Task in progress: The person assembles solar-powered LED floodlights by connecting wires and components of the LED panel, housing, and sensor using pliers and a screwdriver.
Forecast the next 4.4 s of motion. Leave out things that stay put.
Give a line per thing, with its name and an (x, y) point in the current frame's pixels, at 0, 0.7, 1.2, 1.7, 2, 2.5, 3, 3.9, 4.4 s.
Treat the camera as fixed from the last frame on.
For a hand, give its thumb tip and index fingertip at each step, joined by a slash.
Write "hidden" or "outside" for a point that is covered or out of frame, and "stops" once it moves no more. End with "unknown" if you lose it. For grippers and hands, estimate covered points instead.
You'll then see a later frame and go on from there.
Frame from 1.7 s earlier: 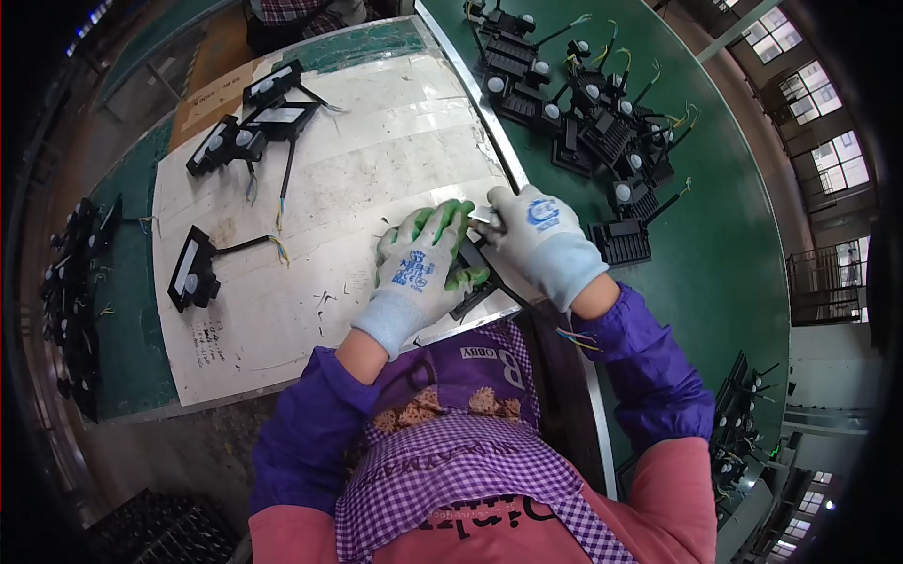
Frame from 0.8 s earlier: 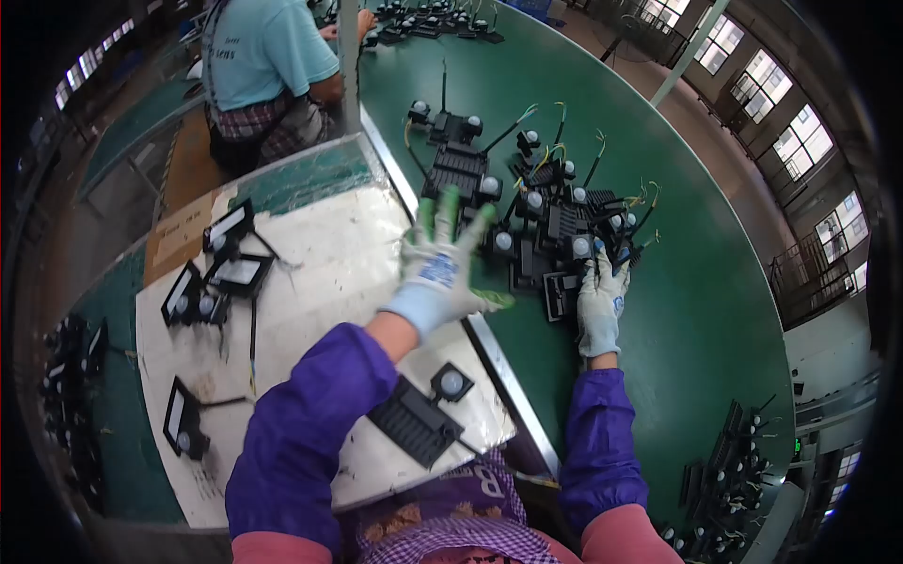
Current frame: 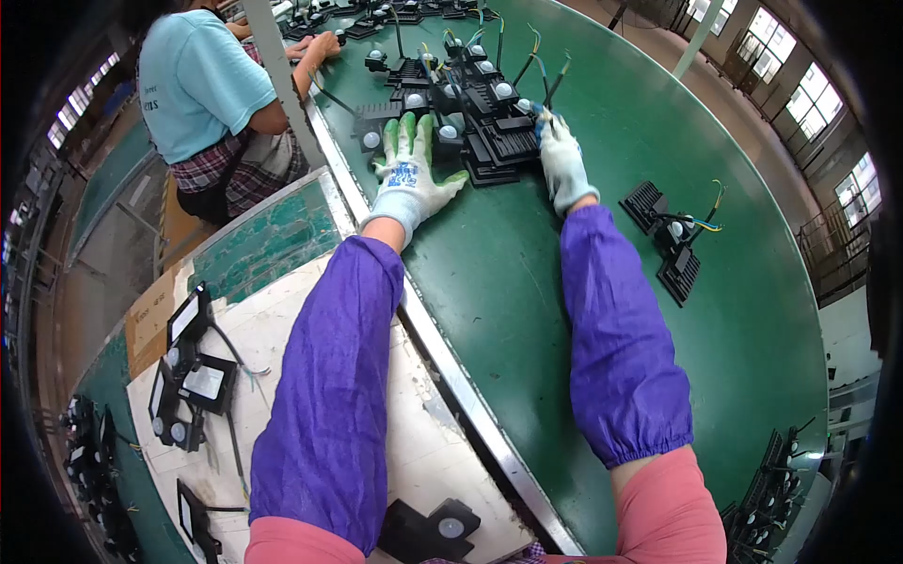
black floodlight with motion sensor: (423, 536) (423, 536) (447, 541) (451, 544) (453, 543) (413, 546) (404, 552) (411, 546) (414, 508)
small metal scraper blade: hidden (650, 442) outside (455, 557) outside outside outside outside hidden
left hand: (460, 175)/(423, 114) outside/(428, 512) outside/(424, 533) outside/(415, 533) outside/(413, 538) outside/(475, 549) outside/(482, 559) outside/(497, 556) outside/(416, 555)
right hand: (541, 120)/(540, 113) (632, 439)/(619, 441) outside/(500, 549) (476, 562)/(460, 545) outside outside outside outside (502, 489)/(512, 511)

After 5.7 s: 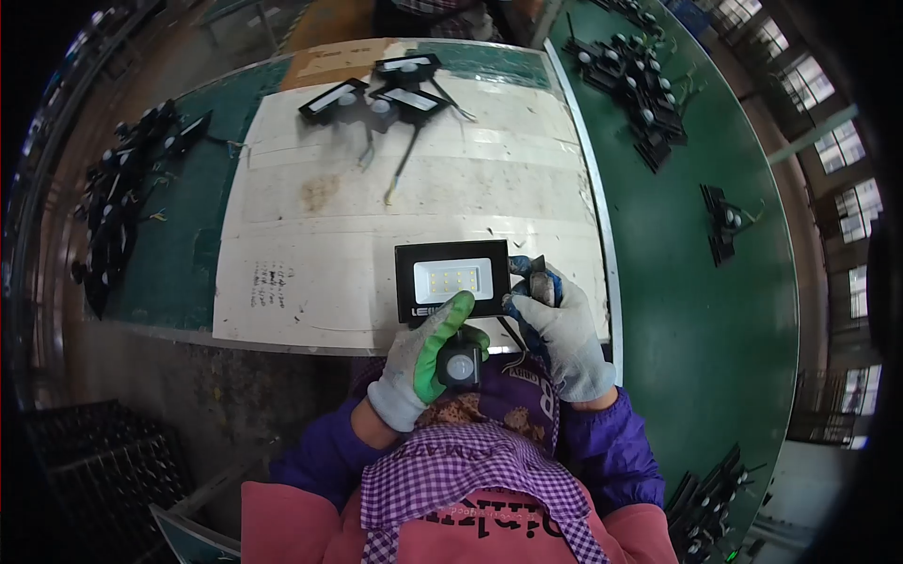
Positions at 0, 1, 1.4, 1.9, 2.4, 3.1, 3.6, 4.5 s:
black floodlight with motion sensor: (453, 286) (521, 326) (524, 340) (526, 348) (522, 376) (495, 421) stops
small metal scraper blade: (539, 279) (572, 317) (553, 317) (561, 337) (555, 350) (539, 392) (518, 390) (582, 379)
left hand: (462, 314)/(470, 310) (542, 347)/(538, 333) (544, 367)/(538, 341) (546, 370)/(538, 342) (540, 395)/(539, 375) (504, 431)/(505, 424) (511, 434)/(505, 431) (503, 437)/(503, 425)
right hand: (511, 298)/(509, 269) (580, 326)/(581, 323) (564, 319)/(567, 319) (564, 338)/(572, 340) (560, 352)/(566, 356) (547, 389)/(550, 364) (520, 392)/(532, 370) (549, 394)/(542, 376)

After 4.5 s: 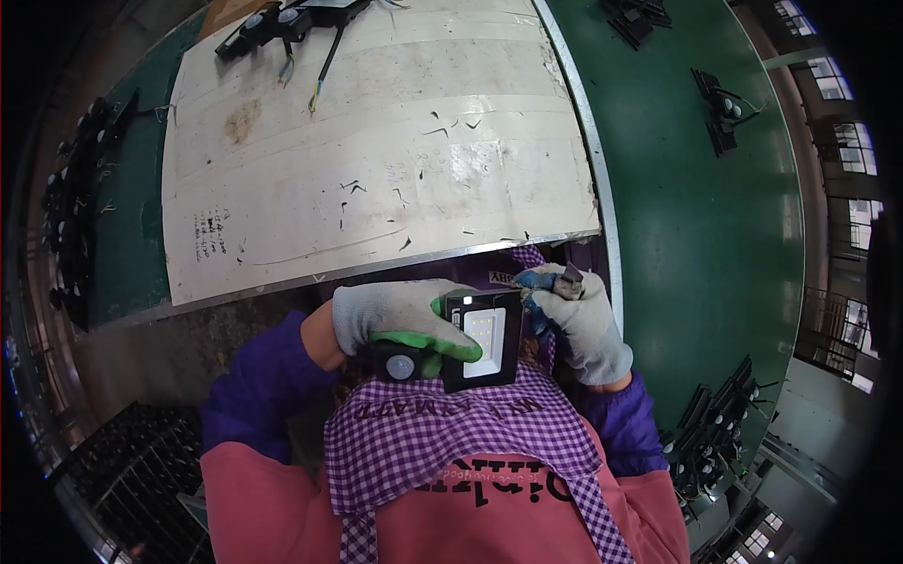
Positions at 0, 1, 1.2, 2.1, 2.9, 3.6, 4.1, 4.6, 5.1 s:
black floodlight with motion sensor: (477, 340) (476, 243) (471, 221) (515, 190) (511, 179) (510, 166) (472, 149) (468, 152) (476, 148)
small metal scraper blade: (570, 281) (522, 300) (438, 331) (528, 133) (565, 188) (609, 219) (622, 122) (636, 125) (667, 129)
left hand: (476, 362)/(478, 344) (471, 229)/(493, 261) (464, 294)/(455, 182) (507, 200)/(493, 110) (519, 221)/(488, 111) (521, 200)/(502, 99) (546, 158)/(559, 138) (573, 151)/(585, 113) (602, 209)/(597, 165)
right hand: (529, 302)/(519, 280) (502, 297)/(519, 245) (417, 358)/(438, 244) (533, 125)/(541, 128) (566, 190)/(567, 178) (602, 176)/(603, 143) (582, 115)/(570, 117) (612, 114)/(588, 126) (639, 137)/(643, 163)

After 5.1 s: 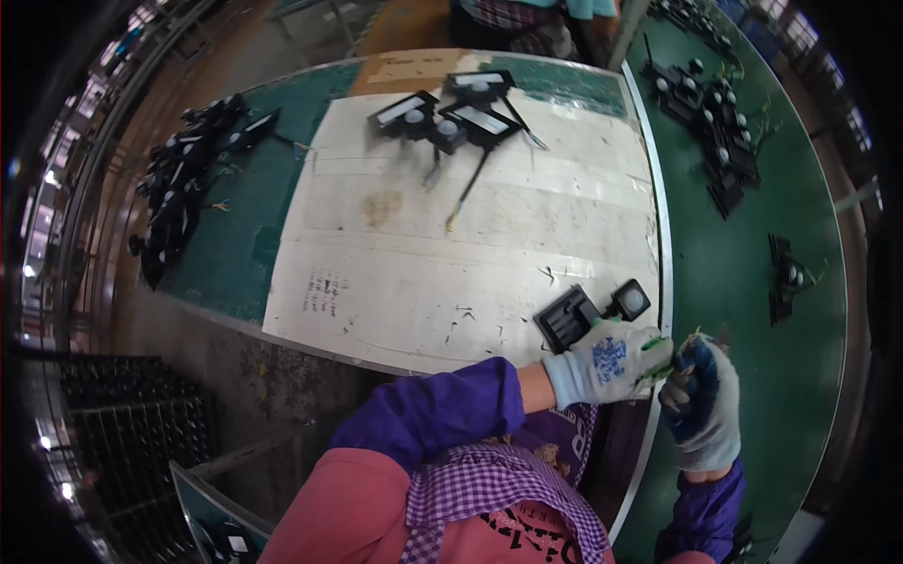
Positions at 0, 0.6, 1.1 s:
black floodlight with motion sensor: (576, 317) (614, 280) (711, 207)
small metal scraper blade: (721, 337) (634, 193) (560, 117)
left hand: (654, 386)/(661, 350) (642, 308)/(656, 263) (452, 123)/(431, 107)
right hand: (699, 340)/(695, 362) (741, 233)/(736, 254) (552, 121)/(564, 112)

